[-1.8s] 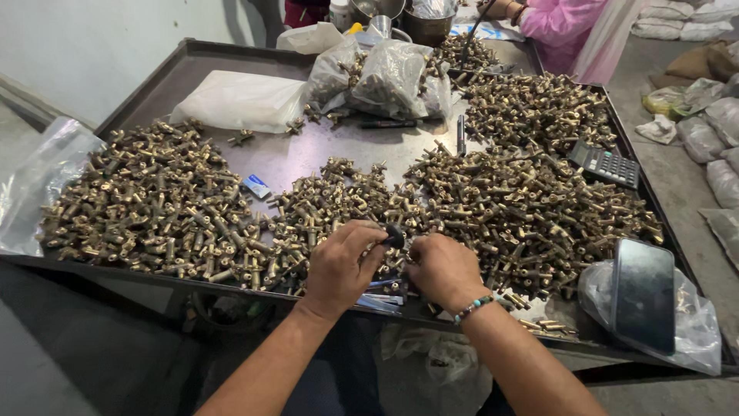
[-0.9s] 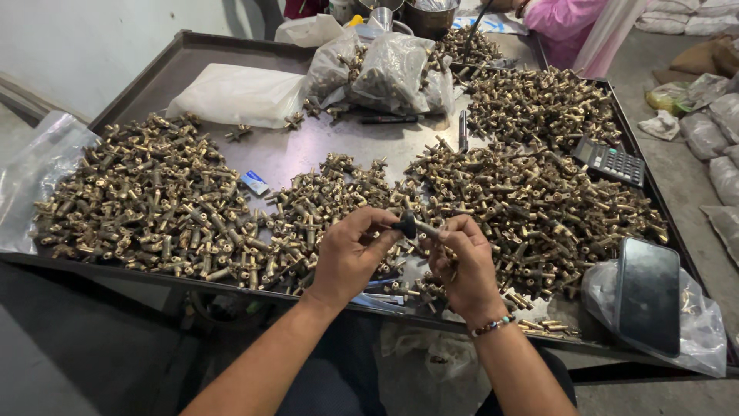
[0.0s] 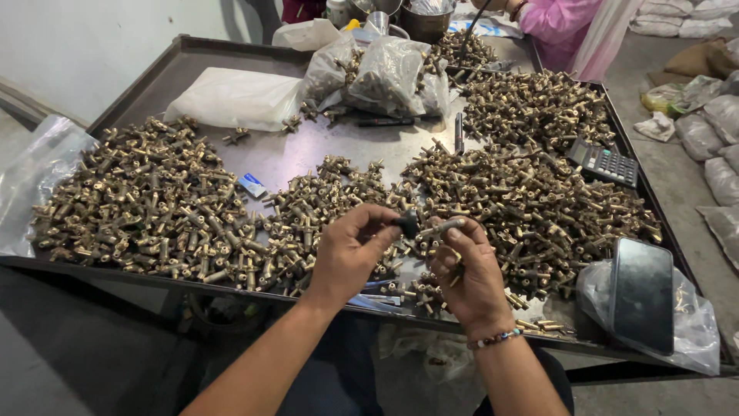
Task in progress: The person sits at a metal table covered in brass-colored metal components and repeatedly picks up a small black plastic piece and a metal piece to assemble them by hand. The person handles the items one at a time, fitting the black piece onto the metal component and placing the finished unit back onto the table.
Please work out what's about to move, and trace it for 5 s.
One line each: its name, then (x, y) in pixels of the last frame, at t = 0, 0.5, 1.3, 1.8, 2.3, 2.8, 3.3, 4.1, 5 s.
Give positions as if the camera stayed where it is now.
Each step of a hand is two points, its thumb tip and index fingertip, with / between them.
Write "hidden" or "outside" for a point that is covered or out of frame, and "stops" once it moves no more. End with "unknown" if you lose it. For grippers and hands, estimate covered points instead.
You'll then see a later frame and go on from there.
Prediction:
small black round piece: (409, 224) (418, 234) (410, 254) (419, 245) (400, 254) (403, 257) (404, 257) (415, 251) (422, 269)
brass valve component: (441, 229) (440, 234) (427, 252) (438, 247) (418, 202) hidden hidden hidden hidden
brass valve component: hidden hidden hidden hidden hidden hidden hidden (434, 251) (435, 273)
left hand: (397, 232)/(398, 222) (407, 240)/(407, 226) (399, 248)/(404, 243) (406, 255)/(406, 242) (387, 266)/(388, 255) (391, 270)/(389, 263) (391, 269)/(392, 260) (402, 261)/(400, 248) (404, 274)/(412, 262)
right hand: (453, 235)/(457, 226) (449, 236)/(449, 224) (432, 264)/(428, 249) (443, 247)/(435, 241) (429, 178)/(421, 185) (376, 137)/(381, 131) (384, 219)/(382, 208) (452, 252)/(449, 250) (442, 269)/(431, 270)

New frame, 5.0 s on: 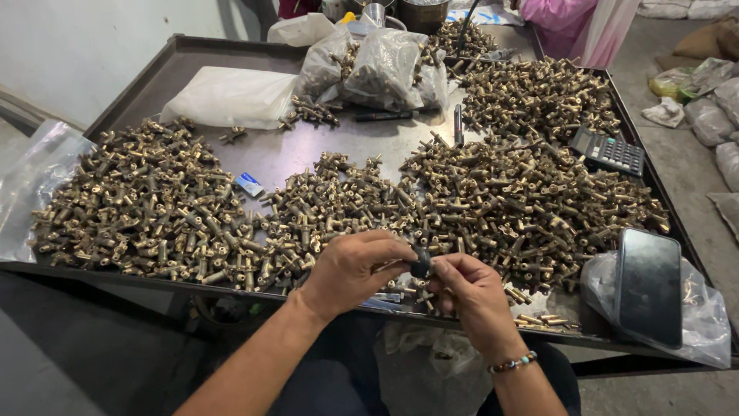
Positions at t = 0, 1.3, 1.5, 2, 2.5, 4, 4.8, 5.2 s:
small black round piece: (420, 263) (414, 248) (414, 250) (423, 246) (430, 251) (434, 254) (423, 255) (435, 219)
brass valve component: hidden hidden hidden (454, 255) (455, 254) (448, 254) (438, 255) (451, 218)
left hand: (402, 269)/(410, 256) (404, 257)/(403, 247) (403, 257)/(403, 247) (413, 255)/(413, 245) (419, 258)/(418, 246) (422, 260)/(426, 247) (410, 250)/(420, 245) (427, 226)/(428, 216)
right hand: (442, 263)/(431, 264) (416, 286)/(421, 278) (421, 286)/(427, 277) (477, 248)/(473, 241) (477, 250)/(469, 247) (453, 266)/(457, 251) (447, 266)/(452, 251) (462, 220)/(459, 212)

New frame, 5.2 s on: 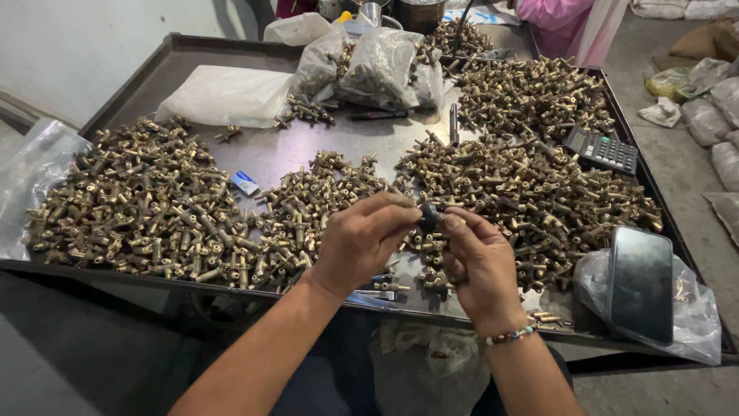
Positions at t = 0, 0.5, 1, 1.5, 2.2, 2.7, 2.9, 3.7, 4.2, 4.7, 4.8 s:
small black round piece: (427, 217) (450, 213) (387, 215) (390, 221) (391, 220) (410, 222) (416, 223) (415, 248) (425, 242) (405, 245) (399, 241)
brass valve component: hidden hidden hidden hidden (430, 222) (436, 231) (435, 230) (431, 246) (441, 243) hidden hidden
left hand: (419, 225)/(420, 214) (444, 218)/(441, 209) (379, 219)/(373, 211) (383, 227)/(375, 216) (386, 226)/(379, 216) (400, 227)/(397, 214) (404, 230)/(402, 218) (407, 241)/(410, 239) (412, 249)/(411, 238) (393, 255)/(388, 246) (389, 254)/(385, 245)
right hand: (455, 219)/(452, 211) (459, 213)/(445, 209) (471, 198)/(459, 206) (415, 245)/(407, 228) (417, 228)/(418, 220) (444, 238)/(438, 227) (447, 236)/(429, 243) (431, 262)/(433, 249) (453, 233)/(449, 261) (440, 114)/(420, 117) (423, 68)/(391, 73)

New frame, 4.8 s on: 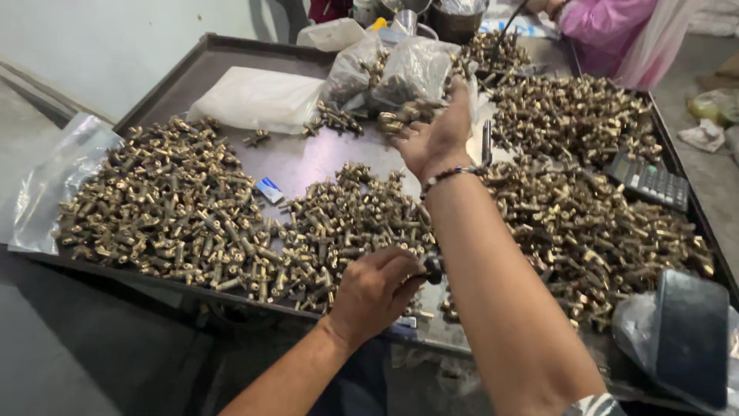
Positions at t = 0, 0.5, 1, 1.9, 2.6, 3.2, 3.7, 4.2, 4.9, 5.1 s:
small black round piece: (433, 269) (429, 266) (417, 254) (461, 264) (463, 263) (446, 267) (444, 266) (444, 259) (444, 242) (427, 244)
brass valve component: hidden hidden (435, 201) (470, 262) (473, 259) hidden hidden hidden hidden hidden
brass valve component: hidden hidden hidden hidden hidden hidden hidden (466, 264) (455, 243) (444, 243)
left hand: (421, 281)/(418, 272) (413, 274)/(414, 264) (406, 264)/(403, 249) (446, 269)/(447, 256) (449, 277)/(454, 266) (435, 278)/(431, 267) (433, 277)/(429, 266) (435, 268)/(433, 256) (430, 249)/(432, 236) (416, 239)/(420, 234)
right hand: (467, 87)/(431, 89) (407, 181)/(387, 171) (444, 194)/(441, 194) (482, 263)/(474, 256) (485, 256)/(478, 259) (452, 307)/(450, 292) (449, 295)/(463, 292) (485, 262)/(473, 251) (458, 247)/(455, 236) (444, 254)/(446, 241)

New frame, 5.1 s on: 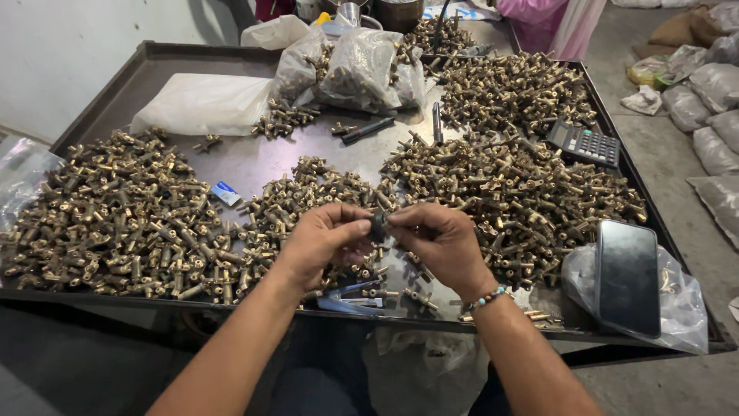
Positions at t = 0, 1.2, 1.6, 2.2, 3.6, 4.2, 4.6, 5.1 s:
small black round piece: (378, 228) (360, 204) (356, 208) (357, 215) (379, 242) (384, 226) (350, 214) (357, 226)
brass valve component: (390, 224) (428, 232) hidden hidden hidden hidden hidden hidden
brass valve component: hidden hidden hidden (379, 225) (406, 239) (405, 234) (418, 235) hidden
left hand: (366, 224)/(370, 218) (352, 212)/(343, 201) (349, 217)/(342, 208) (347, 221)/(342, 208) (365, 241)/(371, 235) (372, 245)/(377, 231) (343, 226)/(339, 216) (350, 236)/(345, 227)
right hand: (392, 234)/(393, 222) (436, 194)/(432, 205) (352, 248)/(360, 236) (380, 229)/(373, 227) (391, 233)/(396, 237) (411, 205)/(405, 221) (416, 204)/(414, 212) (383, 253)/(392, 239)

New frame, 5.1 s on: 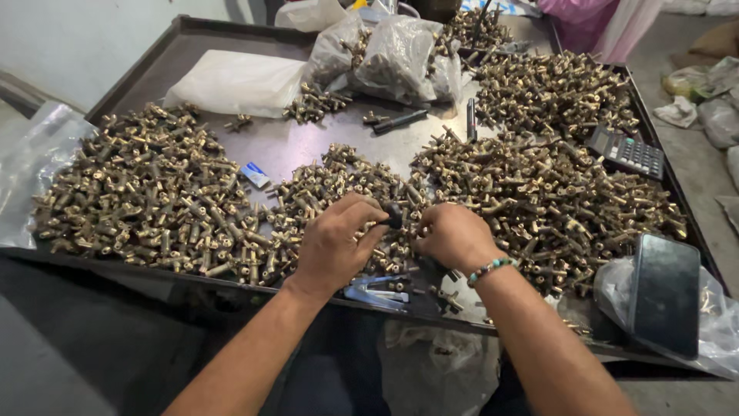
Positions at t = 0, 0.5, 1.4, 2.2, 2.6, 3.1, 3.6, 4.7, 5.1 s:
small black round piece: (393, 216) (395, 219) (417, 232) (427, 239) (395, 223) (382, 227) (389, 229) (451, 244) (464, 249)
brass valve component: hidden hidden (445, 237) (449, 240) (465, 226) hidden hidden hidden hidden
left hand: (385, 226)/(381, 216) (385, 229)/(381, 215) (405, 240)/(406, 227) (410, 253)/(417, 241) (385, 236)/(381, 224) (369, 240)/(368, 226) (376, 240)/(377, 227) (439, 255)/(439, 242) (453, 258)/(453, 246)
right hand: (409, 246)/(419, 233) (396, 235)/(411, 225) (453, 247)/(450, 233) (455, 248)/(444, 241) (485, 220)/(469, 218) (375, 81)/(378, 94) (375, 167)/(376, 167) (623, 296)/(698, 296) (624, 296)/(706, 304)

